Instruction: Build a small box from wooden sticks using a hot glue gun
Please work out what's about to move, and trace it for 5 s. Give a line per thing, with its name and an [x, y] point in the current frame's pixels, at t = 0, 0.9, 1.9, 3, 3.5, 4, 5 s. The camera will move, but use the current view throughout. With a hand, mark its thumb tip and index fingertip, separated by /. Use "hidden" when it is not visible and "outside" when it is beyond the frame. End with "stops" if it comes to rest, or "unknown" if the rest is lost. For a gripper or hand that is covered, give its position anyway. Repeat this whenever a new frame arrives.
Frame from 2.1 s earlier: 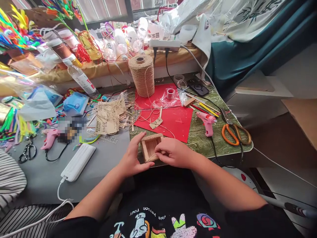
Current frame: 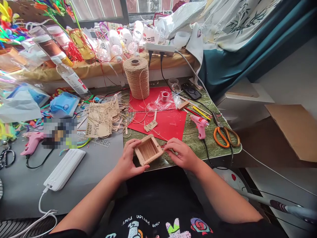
left hand: [148, 165]/[141, 142] [148, 166]/[142, 142] [144, 166]/[142, 142] [147, 162]/[142, 143] [146, 161]/[142, 143] [144, 160]/[141, 142] [150, 156]/[149, 158]
right hand: [167, 151]/[164, 152] [167, 153]/[163, 153] [167, 151]/[164, 150] [167, 150]/[164, 150] [172, 148]/[166, 144] [201, 136]/[211, 129] [196, 132]/[197, 128]

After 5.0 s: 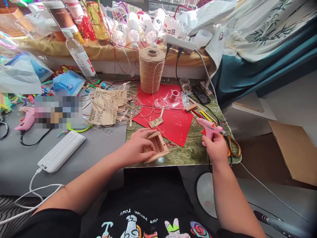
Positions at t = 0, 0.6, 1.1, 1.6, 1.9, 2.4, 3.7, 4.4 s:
pink hot glue gun: [210, 128] [185, 171] [171, 167] [169, 166] [166, 165] [163, 163] [185, 154] [190, 156]
left hand: [154, 153]/[153, 154] [145, 171]/[152, 159] [143, 163]/[151, 159] stops
right hand: [202, 135]/[203, 132] [182, 177]/[179, 171] [172, 174]/[170, 170] [169, 172]/[170, 172] [167, 171]/[170, 172] [166, 170]/[159, 168] [184, 161]/[175, 154] [187, 161]/[176, 154]

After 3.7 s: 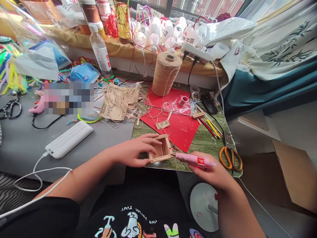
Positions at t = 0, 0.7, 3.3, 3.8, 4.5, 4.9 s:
pink hot glue gun: [194, 160] [198, 162] [207, 142] stops
strand of jute twine: [175, 150] [175, 150] [175, 150] [178, 158] [178, 162] [177, 158]
right hand: [189, 166]/[181, 158] [193, 167]/[182, 159] [213, 149]/[224, 141] [181, 159]/[181, 162] [182, 163]/[183, 167] [180, 159]/[181, 162]

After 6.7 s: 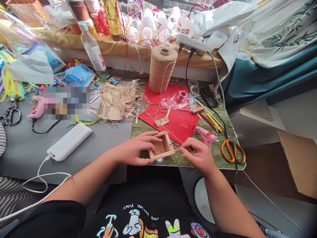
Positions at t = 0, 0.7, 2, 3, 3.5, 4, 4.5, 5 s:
strand of jute twine: [179, 148] [178, 149] [178, 150] [178, 146] [179, 145] [168, 148] stops
left hand: [151, 162]/[156, 156] [151, 161]/[155, 156] [152, 160]/[156, 155] [156, 149]/[180, 144] [157, 152]/[166, 142] [144, 153]/[156, 146] [155, 154]/[153, 150] [158, 152]/[158, 147]
right hand: [181, 148]/[182, 152] [180, 148]/[181, 152] [179, 150]/[180, 153] [178, 147]/[176, 149] [178, 145]/[177, 147] [168, 149]/[166, 149] [170, 149]/[166, 148] [170, 149]/[168, 149]

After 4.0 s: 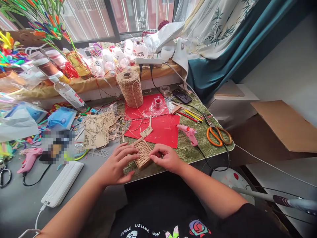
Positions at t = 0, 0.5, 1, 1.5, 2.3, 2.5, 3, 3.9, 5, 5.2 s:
strand of jute twine: [150, 157] [150, 156] [152, 156] [152, 157] [152, 155] [151, 156] [151, 155] [152, 155] stops
left hand: [133, 169]/[140, 158] [141, 166]/[138, 163] [143, 163]/[141, 159] [143, 162]/[146, 149] [146, 160]/[145, 153] [147, 159]/[145, 153] [147, 158]/[145, 152] [149, 160]/[145, 152] [148, 158]/[143, 151] [147, 159]/[143, 153]
right hand: [150, 158]/[150, 158] [152, 157]/[150, 157] [153, 157]/[153, 157] [153, 158]/[153, 157] [152, 156]/[153, 158] [153, 158]/[151, 158] [153, 157]/[152, 158] [153, 156]/[152, 157] [157, 155]/[153, 152] [156, 154]/[152, 152]

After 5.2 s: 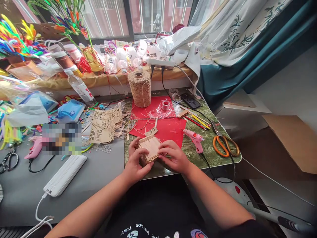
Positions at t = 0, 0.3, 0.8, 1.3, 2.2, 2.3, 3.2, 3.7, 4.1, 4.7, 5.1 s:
strand of jute twine: [158, 155] [153, 160] [160, 154] [160, 149] [162, 152] [162, 153] [163, 152] [162, 152] [162, 153] [163, 153] [162, 150]
left hand: [151, 160]/[148, 153] [147, 169]/[139, 150] [147, 166]/[141, 142] [154, 161]/[152, 141] [154, 161]/[151, 141] [154, 160]/[151, 141] [146, 165]/[152, 141] [151, 162]/[150, 139] [153, 160]/[153, 136] [159, 157]/[152, 136] [153, 158]/[144, 135]
right hand: [160, 157]/[157, 154] [155, 162]/[151, 160] [160, 158]/[155, 144] [160, 150]/[157, 149] [162, 151]/[162, 152] [163, 150]/[164, 152] [165, 150]/[164, 152] [163, 150]/[163, 152] stops

